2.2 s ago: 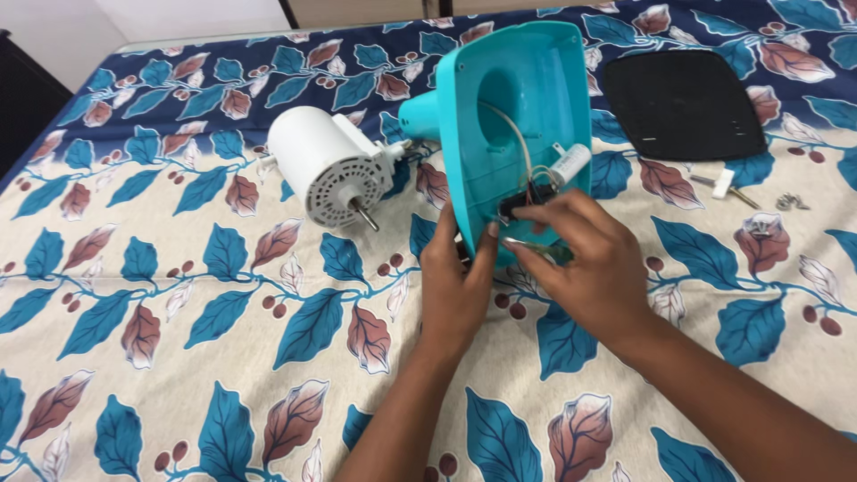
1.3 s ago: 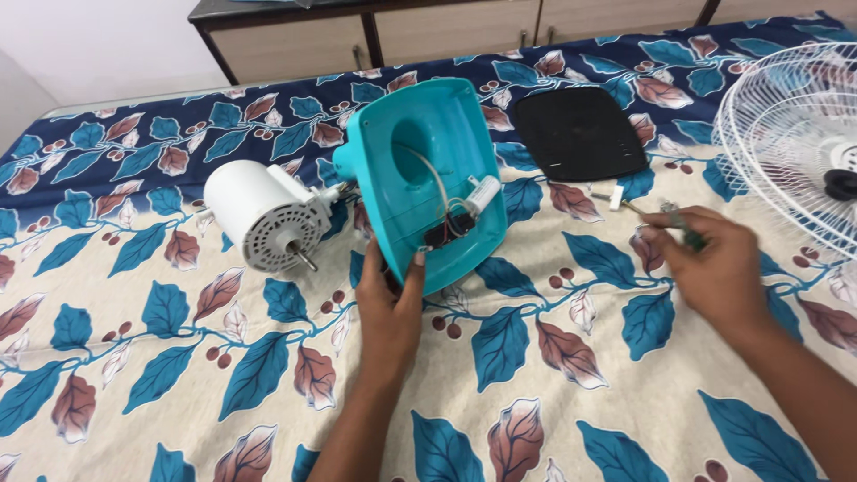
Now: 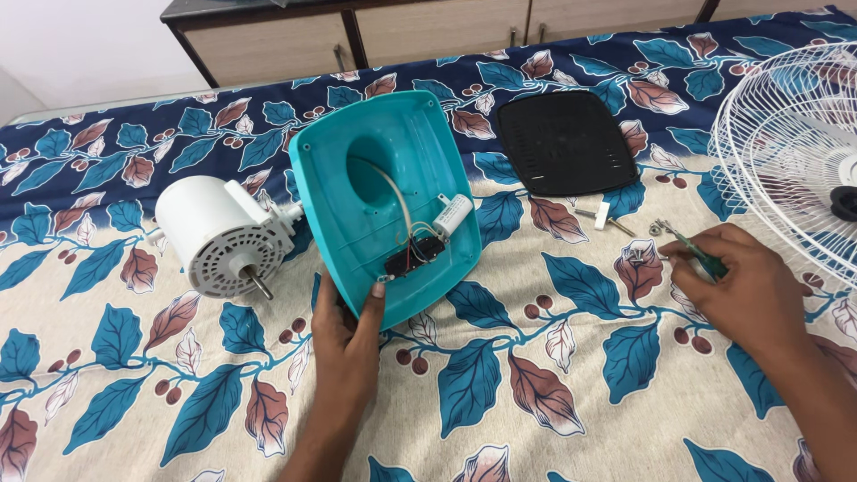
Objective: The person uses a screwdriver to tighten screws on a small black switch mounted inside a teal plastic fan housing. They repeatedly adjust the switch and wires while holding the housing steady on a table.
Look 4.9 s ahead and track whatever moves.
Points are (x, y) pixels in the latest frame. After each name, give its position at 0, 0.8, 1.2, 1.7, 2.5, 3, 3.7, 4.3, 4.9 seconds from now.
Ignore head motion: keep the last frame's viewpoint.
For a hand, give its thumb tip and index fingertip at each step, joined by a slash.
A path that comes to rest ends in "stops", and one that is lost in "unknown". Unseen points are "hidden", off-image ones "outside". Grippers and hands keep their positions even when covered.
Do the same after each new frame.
green-handled screwdriver: (694, 249) (525, 291) (492, 270) (490, 266) (486, 266) (497, 269) stops
small black switch with wires: (412, 257) (412, 257) (412, 257) (412, 257) (412, 257) (412, 257) (412, 257) (413, 263) (432, 260)
left hand: (377, 284)/(361, 253) (388, 293)/(352, 257) (385, 290)/(354, 256) (383, 285)/(366, 262) (382, 286)/(369, 264) (382, 287)/(366, 261) (384, 288)/(363, 258) (406, 320)/(406, 269) (421, 284)/(427, 253)
right hand: (675, 269)/(672, 252) (521, 288)/(510, 282) (491, 274)/(483, 261) (487, 267)/(478, 256) (487, 276)/(478, 253) (499, 271)/(486, 256) (495, 273)/(482, 264) (498, 268)/(485, 260) (493, 278)/(488, 263)

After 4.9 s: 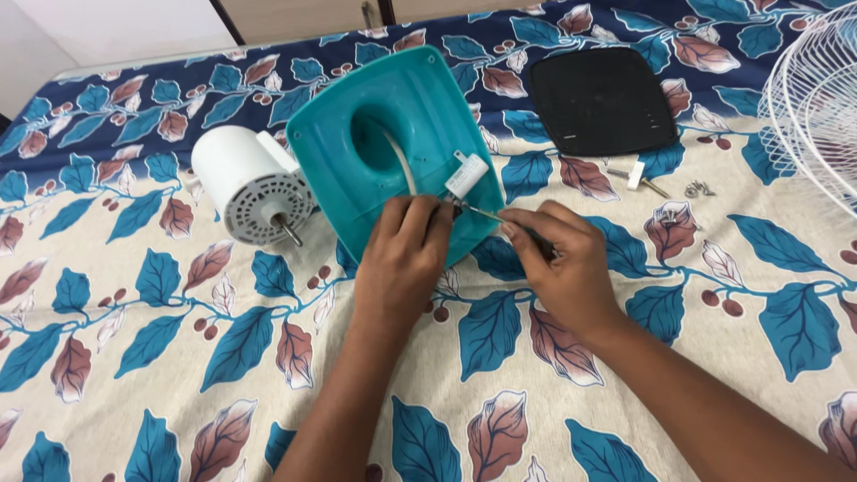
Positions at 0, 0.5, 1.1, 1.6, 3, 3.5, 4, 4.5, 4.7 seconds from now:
small black switch with wires: (449, 210) hidden hidden (434, 222) stops
left hand: (437, 233)/(444, 202) (446, 240)/(456, 208) (447, 233)/(458, 192) (358, 204)/(376, 206) stops

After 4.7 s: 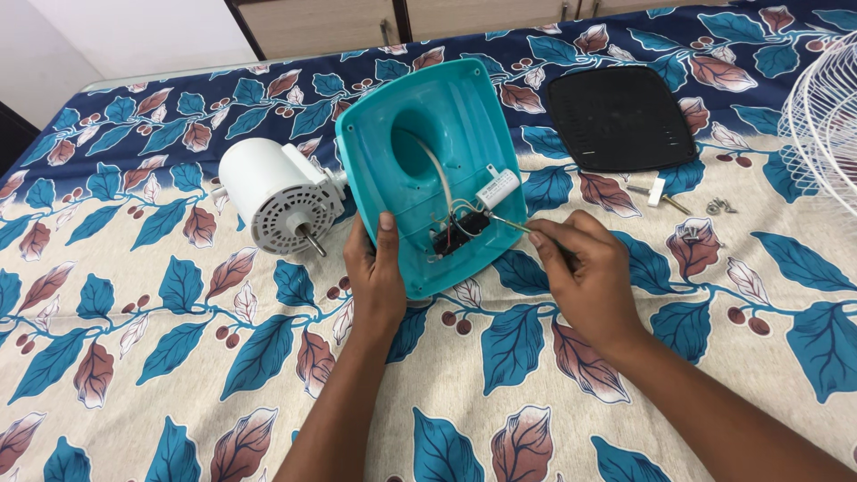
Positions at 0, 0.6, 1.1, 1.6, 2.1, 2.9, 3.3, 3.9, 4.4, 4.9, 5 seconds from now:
teal plastic fan housing: (431, 175) (428, 170) (428, 163) (425, 160) (422, 158) (423, 157) (423, 158) (423, 159) (420, 159) (417, 166) (417, 167)
green-handled screwdriver: (534, 234) (547, 235) (538, 228) (533, 229) (533, 227) (530, 228) (533, 227) (533, 229) (528, 228) (522, 221) (516, 218)
small black switch with wires: (459, 232) (459, 232) (454, 220) (452, 220) stops
left hand: (385, 215)/(403, 209) (420, 227)/(388, 188) (440, 244)/(373, 178) (438, 243)/(368, 173) (438, 242)/(369, 174) (438, 244)/(371, 176) (439, 243)/(371, 175) (437, 242)/(369, 175) (439, 238)/(371, 176) (427, 228)/(383, 179) (424, 227)/(378, 178)
right hand: (534, 239)/(527, 224) (532, 239)/(525, 224) (533, 232)/(527, 218) (531, 233)/(522, 219) (530, 236)/(522, 214) (523, 238)/(517, 214) (529, 229)/(522, 218) (531, 229)/(524, 217) (530, 229)/(521, 219) (525, 224)/(525, 217) (519, 222)/(518, 211)

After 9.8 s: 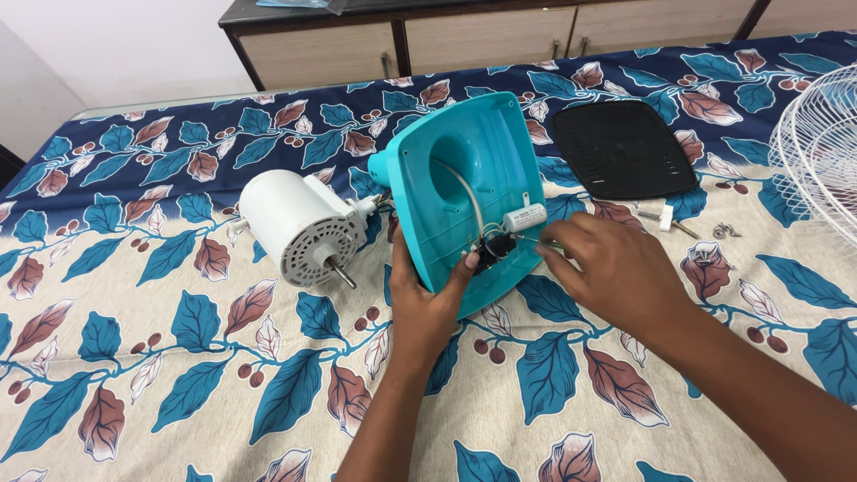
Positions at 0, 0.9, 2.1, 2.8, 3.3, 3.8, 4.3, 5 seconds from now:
green-handled screwdriver: (553, 246) (544, 243) (777, 257) (778, 262) (754, 277) (556, 304) hidden hidden
small black switch with wires: (493, 250) (493, 250) (493, 251) (497, 251) (499, 252) (495, 257) (492, 266) (491, 269)
left hand: (476, 255)/(429, 212) (473, 255)/(429, 212) (473, 253)/(433, 215) (476, 255)/(433, 217) (477, 256)/(436, 216) (426, 245)/(416, 214) (426, 250)/(425, 225) (429, 254)/(416, 226)
right hand: (547, 252)/(551, 245) (518, 241)/(527, 246) (743, 257)/(743, 252) (755, 273)/(733, 253) (727, 290)/(740, 276) (546, 308)/(536, 273) (513, 283)/(504, 255) (511, 282)/(502, 254)

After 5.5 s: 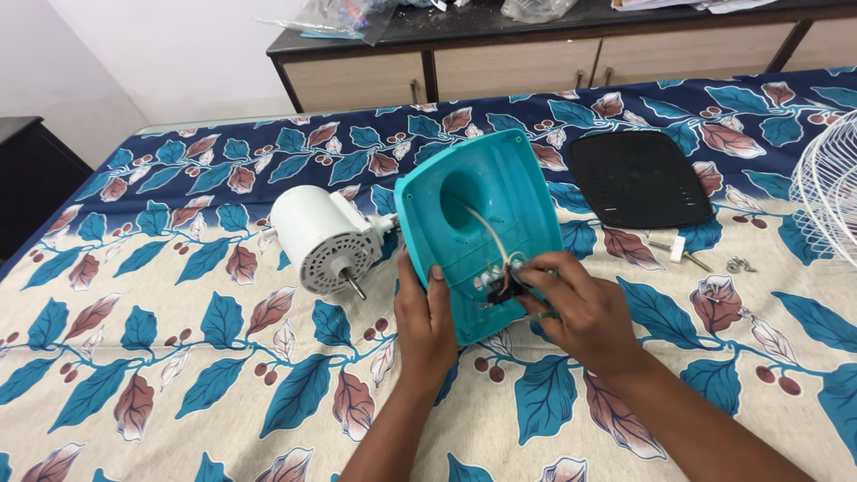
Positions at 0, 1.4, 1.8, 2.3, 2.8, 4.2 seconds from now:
teal plastic fan housing: (479, 233) (510, 260) (510, 260) (497, 254) (500, 249) (498, 231)
green-handled screwdriver: hidden (653, 307) (634, 326) (610, 331) (611, 327) (530, 313)
small black switch with wires: (508, 289) (509, 331) (509, 331) (509, 331) (509, 331) (498, 307)
left hand: (435, 267)/(432, 245) (344, 279)/(373, 243) (374, 287)/(403, 251) (465, 313)/(425, 271) (480, 314)/(447, 275) (490, 325)/(449, 270)
right hand: (519, 303)/(521, 276) (688, 261)/(617, 240) (646, 268)/(602, 297) (602, 287)/(560, 326) (610, 281)/(563, 318) (520, 321)/(516, 288)

